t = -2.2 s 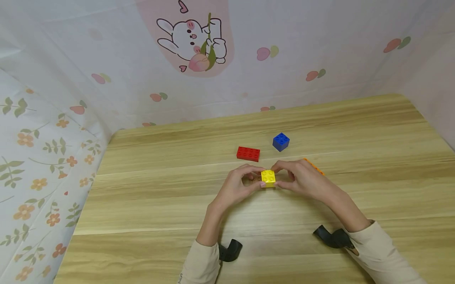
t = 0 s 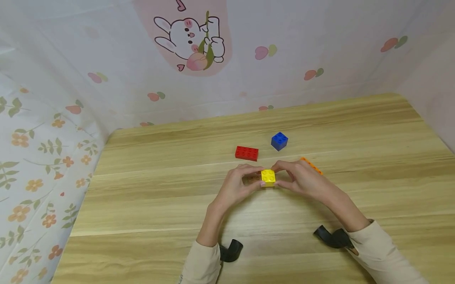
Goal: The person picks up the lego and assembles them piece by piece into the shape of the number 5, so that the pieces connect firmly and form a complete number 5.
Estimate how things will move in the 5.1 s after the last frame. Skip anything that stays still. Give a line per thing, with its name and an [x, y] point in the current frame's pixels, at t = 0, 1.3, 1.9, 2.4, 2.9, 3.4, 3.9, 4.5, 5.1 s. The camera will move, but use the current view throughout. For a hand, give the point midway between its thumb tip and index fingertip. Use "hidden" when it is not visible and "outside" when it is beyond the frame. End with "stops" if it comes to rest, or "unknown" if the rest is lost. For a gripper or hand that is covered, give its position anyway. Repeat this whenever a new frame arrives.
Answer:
red flat lego plate: [247, 153] [247, 153] [247, 153] [247, 153] [247, 153] [247, 153] [248, 155] [252, 155] [256, 164]
left hand: [268, 178] [267, 179] [263, 173] [242, 151] [246, 152] [246, 154] [247, 157] [249, 157] [254, 165]

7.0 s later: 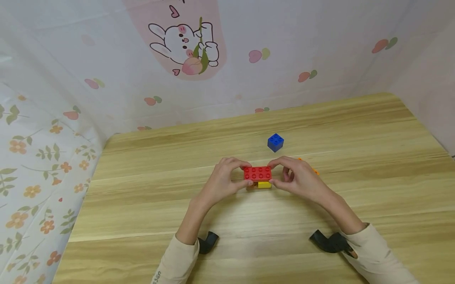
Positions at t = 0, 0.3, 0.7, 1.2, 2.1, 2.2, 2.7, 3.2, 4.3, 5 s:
right hand: [273, 176] [272, 176] [272, 177] [272, 177] [272, 177] [273, 178] [272, 177] [272, 177] [272, 178] [294, 160]

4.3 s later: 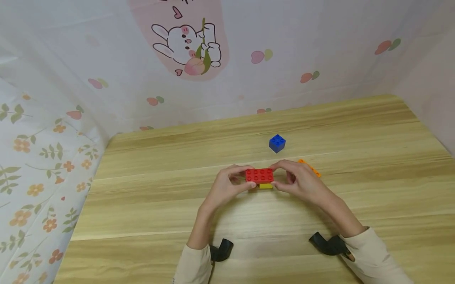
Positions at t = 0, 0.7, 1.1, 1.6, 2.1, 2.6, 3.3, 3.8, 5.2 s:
blue square lego brick: [277, 144] [277, 144] [277, 144] [277, 144] [277, 144] [276, 143] [276, 142] [274, 142] [262, 154]
left hand: [257, 178] [258, 178] [258, 178] [256, 178] [257, 178] [257, 178] [257, 176] [247, 162] [247, 158]
right hand: [273, 178] [296, 161] [300, 154] [295, 144] [285, 141] [281, 142] [281, 143] [278, 142] [269, 155]

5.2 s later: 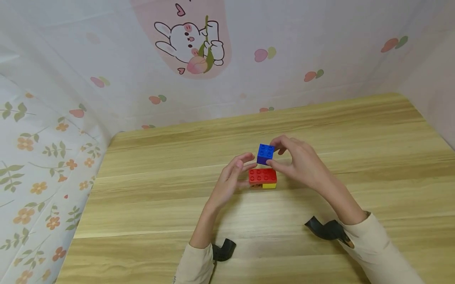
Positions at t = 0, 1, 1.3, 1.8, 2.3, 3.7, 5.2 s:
blue square lego brick: [265, 154] [257, 166] [256, 167] [255, 170] stops
right hand: [272, 155] [263, 166] [262, 168] [261, 170] [261, 170] stops

